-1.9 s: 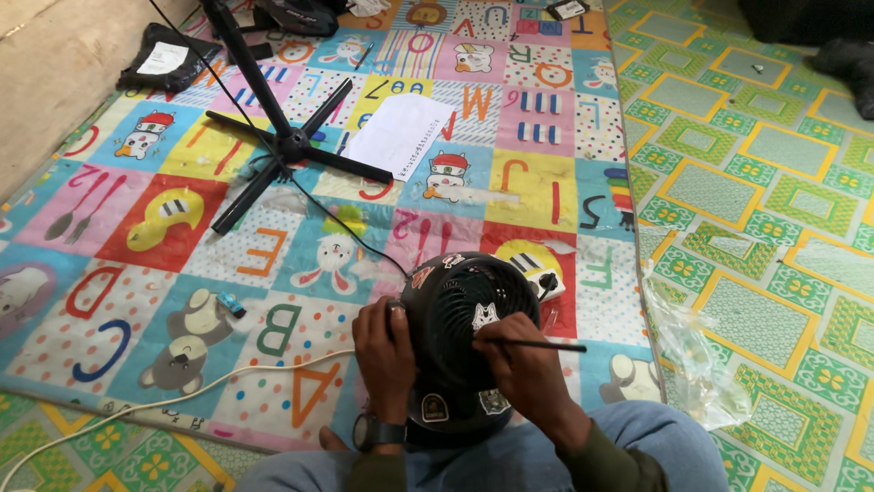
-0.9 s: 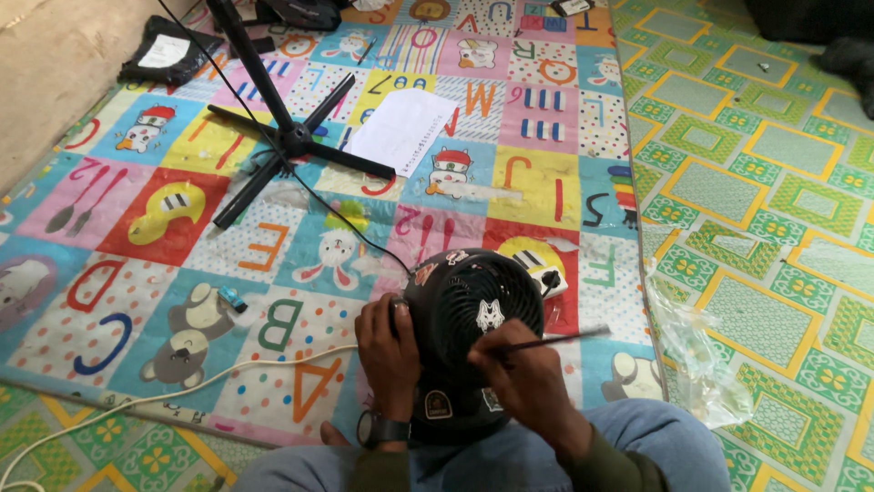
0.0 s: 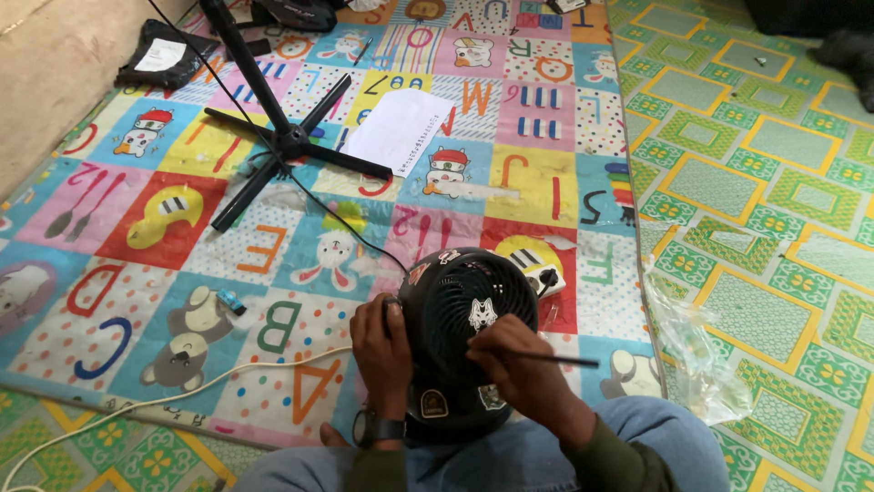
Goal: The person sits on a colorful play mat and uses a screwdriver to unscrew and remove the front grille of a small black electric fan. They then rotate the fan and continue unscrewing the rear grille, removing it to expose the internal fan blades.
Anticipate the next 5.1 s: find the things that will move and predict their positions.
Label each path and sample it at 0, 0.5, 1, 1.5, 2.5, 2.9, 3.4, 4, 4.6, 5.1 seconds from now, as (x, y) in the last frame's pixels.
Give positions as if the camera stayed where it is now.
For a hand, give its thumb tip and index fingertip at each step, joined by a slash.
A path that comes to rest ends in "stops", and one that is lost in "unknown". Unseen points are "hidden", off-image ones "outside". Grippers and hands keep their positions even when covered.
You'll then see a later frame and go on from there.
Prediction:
thin black brush-like tool: (530, 355) (568, 325) (562, 318) (567, 269) (524, 279) (590, 315) (567, 330) (561, 301) (561, 293) (534, 314)
right hand: (476, 362)/(480, 355) (512, 337)/(516, 327) (512, 333)/(514, 326) (509, 280)/(513, 275) (508, 292)/(507, 288) (527, 301)/(514, 296) (518, 310)/(515, 301) (540, 296)/(528, 293) (536, 292)/(536, 292) (523, 319)/(524, 311)

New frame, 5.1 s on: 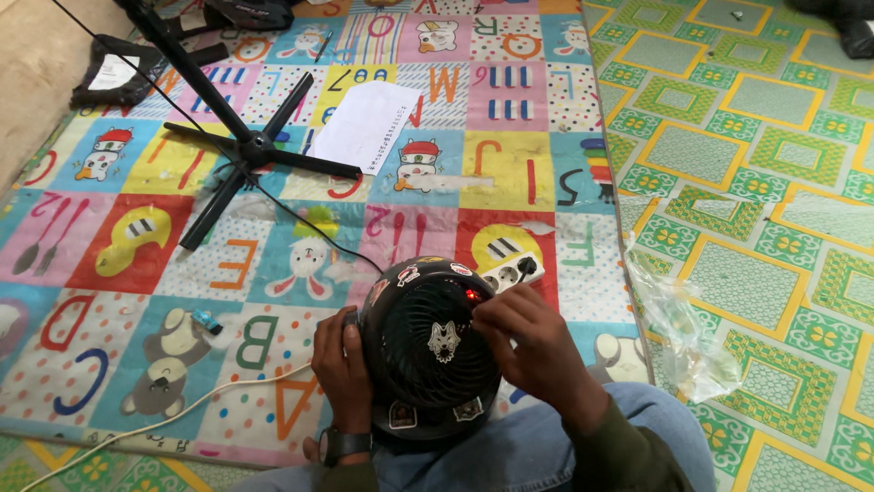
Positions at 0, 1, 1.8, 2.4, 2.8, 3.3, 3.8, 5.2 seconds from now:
thin black brush-like tool: (492, 318) (488, 324) (490, 333) (508, 339) (481, 353) (506, 345) (509, 343) (532, 333)
right hand: (481, 324)/(480, 317) (477, 331)/(475, 319) (483, 335)/(479, 322) (499, 341)/(492, 328) (469, 343)/(471, 335) (490, 337)/(490, 327) (495, 340)/(493, 331) (516, 327)/(505, 320)

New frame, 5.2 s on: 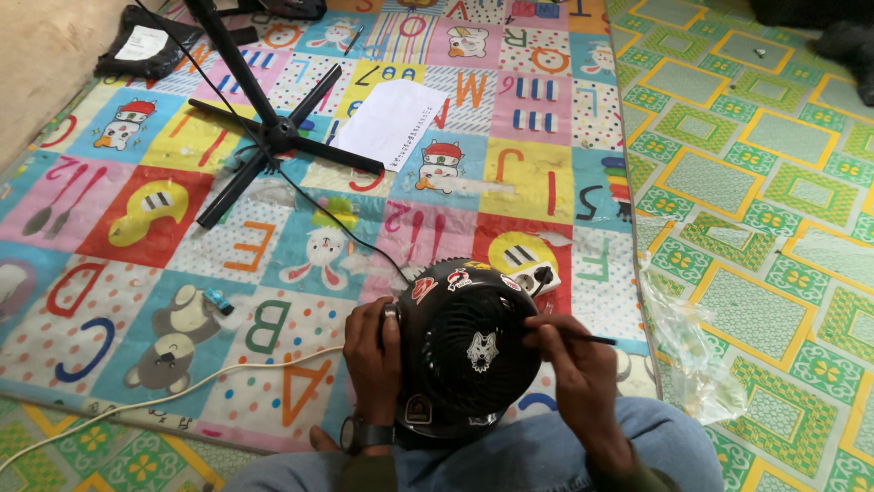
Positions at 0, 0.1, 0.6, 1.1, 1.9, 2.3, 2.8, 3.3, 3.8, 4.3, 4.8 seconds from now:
thin black brush-like tool: (560, 335) (569, 335) (565, 341) (555, 325) (530, 365) (564, 360) (531, 357) (554, 359) (554, 351) (531, 360) (564, 344)
right hand: (545, 327)/(533, 319) (551, 330)/(543, 322) (545, 334)/(534, 322) (548, 320)/(530, 316) (520, 352)/(520, 343) (546, 348)/(542, 340) (521, 353)/(520, 339) (541, 351)/(539, 339) (535, 341)/(533, 329) (522, 350)/(522, 336) (540, 335)/(532, 324)

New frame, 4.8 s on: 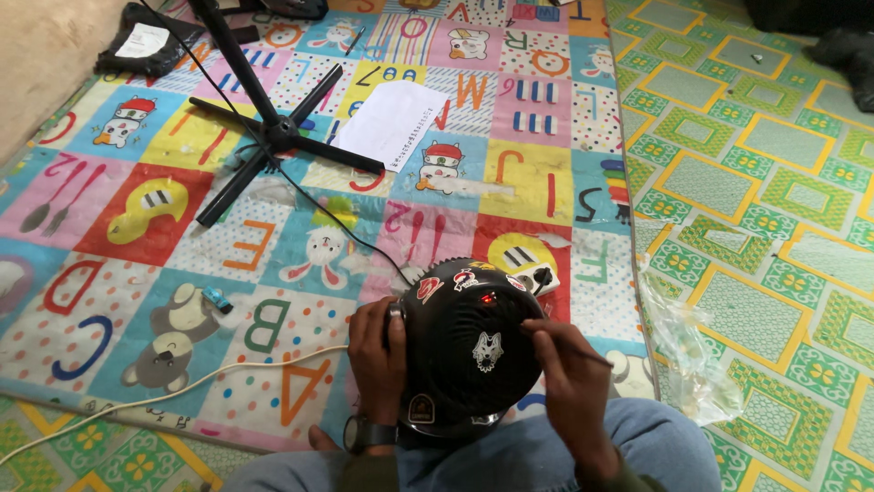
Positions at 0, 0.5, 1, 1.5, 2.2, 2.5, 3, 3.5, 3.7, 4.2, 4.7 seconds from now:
thin black brush-like tool: (564, 343) (519, 376) (575, 344) (509, 352) (538, 359) (523, 351) (527, 350) (538, 340) (555, 328) (583, 347) (524, 357)
right hand: (540, 334)/(531, 323) (510, 360)/(509, 342) (549, 334)/(541, 326) (504, 348)/(505, 335) (530, 351)/(529, 342) (514, 344)/(515, 334) (521, 343)/(522, 333) (528, 332)/(526, 325) (532, 321)/(522, 315) (553, 336)/(546, 327) (518, 351)/(519, 341)

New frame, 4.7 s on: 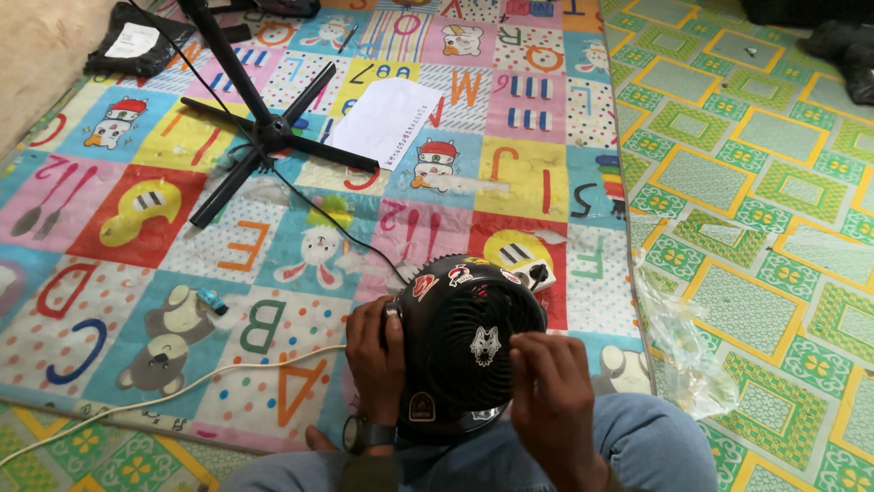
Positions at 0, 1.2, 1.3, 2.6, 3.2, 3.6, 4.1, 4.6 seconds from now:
thin black brush-like tool: (524, 359) (545, 355) (526, 338) (535, 359) (534, 352) (563, 361) (511, 359) (508, 363)
right hand: (519, 354)/(519, 344) (533, 349)/(531, 338) (525, 341)/(520, 329) (530, 353)/(529, 340) (527, 350)/(524, 335) (548, 354)/(545, 344) (502, 364)/(500, 345) (503, 358)/(503, 342)

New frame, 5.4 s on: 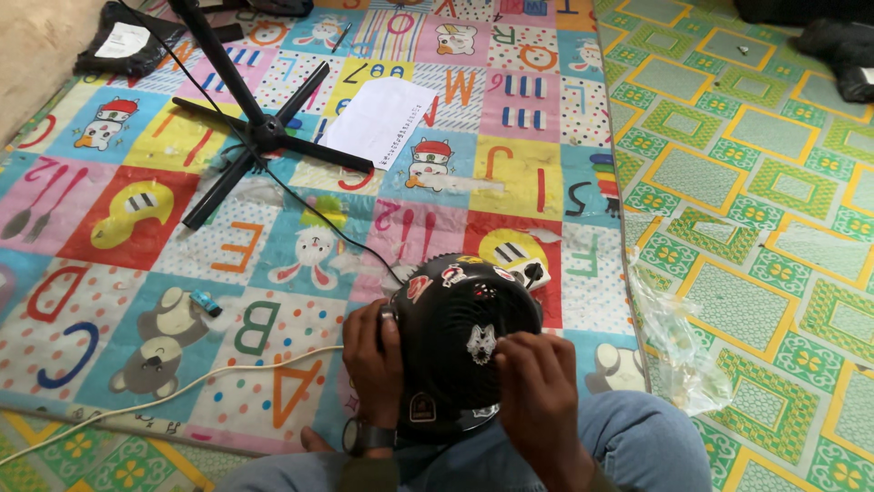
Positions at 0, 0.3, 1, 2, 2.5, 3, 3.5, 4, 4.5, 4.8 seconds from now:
small black fan with stickers: (466, 346) (467, 351) (454, 343) (453, 345) (448, 343) (440, 335) stops
thin black brush-like tool: (508, 355) (564, 335) (598, 314) (559, 357) (610, 367) (506, 363) (519, 357) (537, 336) (533, 406) (565, 426)
left hand: (390, 319)/(384, 301) (393, 319)/(388, 303) (376, 313)/(378, 305) (371, 314)/(373, 308) (368, 315)/(366, 310) stops
right hand: (506, 355)/(506, 343) (551, 326)/(535, 321) (600, 316)/(587, 312) (560, 344)/(550, 340) (570, 350)/(568, 347) (486, 370)/(485, 363) (489, 361)/(488, 355) (535, 341)/(538, 334) (535, 406)/(536, 396) (546, 432)/(547, 425)

